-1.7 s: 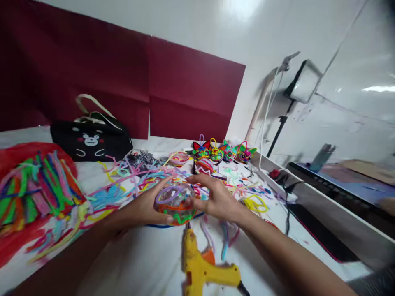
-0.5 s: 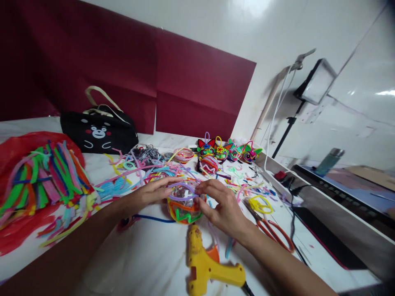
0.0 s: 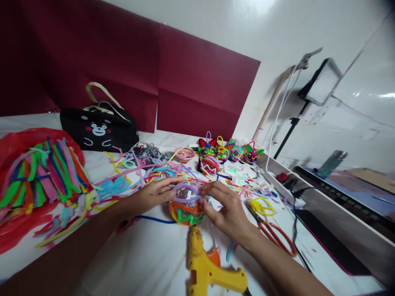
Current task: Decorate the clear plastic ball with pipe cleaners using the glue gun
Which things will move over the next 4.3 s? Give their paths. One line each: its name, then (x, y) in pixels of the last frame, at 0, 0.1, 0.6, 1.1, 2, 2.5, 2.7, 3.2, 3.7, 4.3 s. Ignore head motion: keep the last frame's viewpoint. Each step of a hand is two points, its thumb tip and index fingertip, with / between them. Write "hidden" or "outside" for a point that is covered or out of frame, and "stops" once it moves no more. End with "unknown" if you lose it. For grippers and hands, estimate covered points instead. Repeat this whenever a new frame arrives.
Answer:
clear plastic ball decorated with pipe cleaners: (186, 205) (187, 204) (187, 204) (187, 203) (187, 198) (190, 196) stops
left hand: (177, 192)/(186, 181) (178, 192)/(186, 181) (176, 193)/(186, 181) (175, 195)/(185, 181) (176, 195)/(186, 181) (174, 195)/(193, 192) (173, 198)/(194, 192) (175, 198)/(194, 192) (175, 198)/(195, 191) (174, 197)/(191, 181)
right hand: (204, 199)/(198, 198) (204, 200)/(198, 199) (203, 199)/(197, 197) (203, 199)/(197, 197) (205, 200)/(198, 192) (204, 196)/(199, 191) (205, 195)/(200, 192) (206, 192)/(200, 194) (201, 190)/(200, 191) (199, 192)/(200, 190)

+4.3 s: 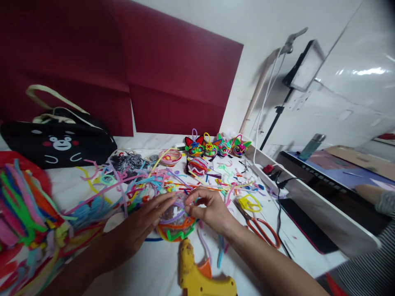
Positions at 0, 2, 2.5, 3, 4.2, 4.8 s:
right hand: (185, 209)/(186, 206) (188, 210)/(185, 205) (188, 210)/(184, 206) (186, 208)/(184, 205) (187, 209)/(172, 201) (185, 208)/(172, 203)

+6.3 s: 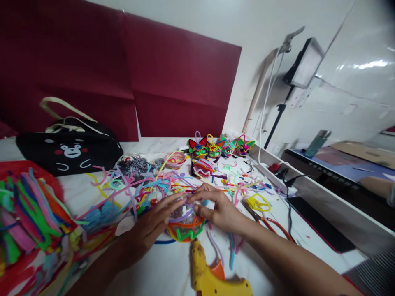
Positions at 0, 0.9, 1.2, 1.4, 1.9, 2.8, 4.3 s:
left hand: (169, 218)/(183, 202) (170, 217)/(183, 202) (171, 217)/(181, 197) (172, 216)/(181, 194) (170, 215)/(182, 196) (172, 218)/(185, 200) (181, 212)/(191, 198)

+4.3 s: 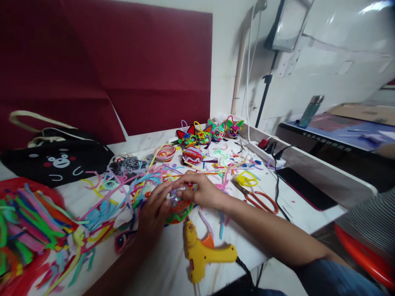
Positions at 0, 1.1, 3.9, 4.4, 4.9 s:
right hand: (177, 194)/(173, 190) (216, 214)/(206, 218) (262, 201)/(255, 200) (237, 244)/(229, 238) (223, 275)/(212, 259)

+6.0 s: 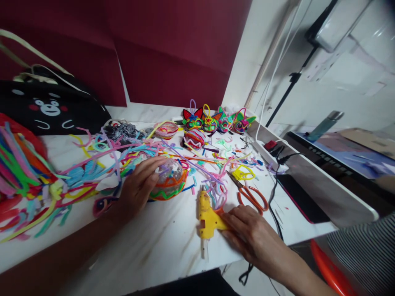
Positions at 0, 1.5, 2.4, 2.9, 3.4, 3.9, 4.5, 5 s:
left hand: (156, 174)/(167, 161) (155, 177)/(148, 151) (154, 177)/(166, 163) stops
right hand: (225, 230)/(219, 224) (183, 182)/(168, 173) (180, 182)/(170, 171) (208, 179)/(200, 175) (228, 178)/(220, 172) (226, 186)/(219, 180) (228, 182)/(221, 182) (227, 182)/(220, 183)

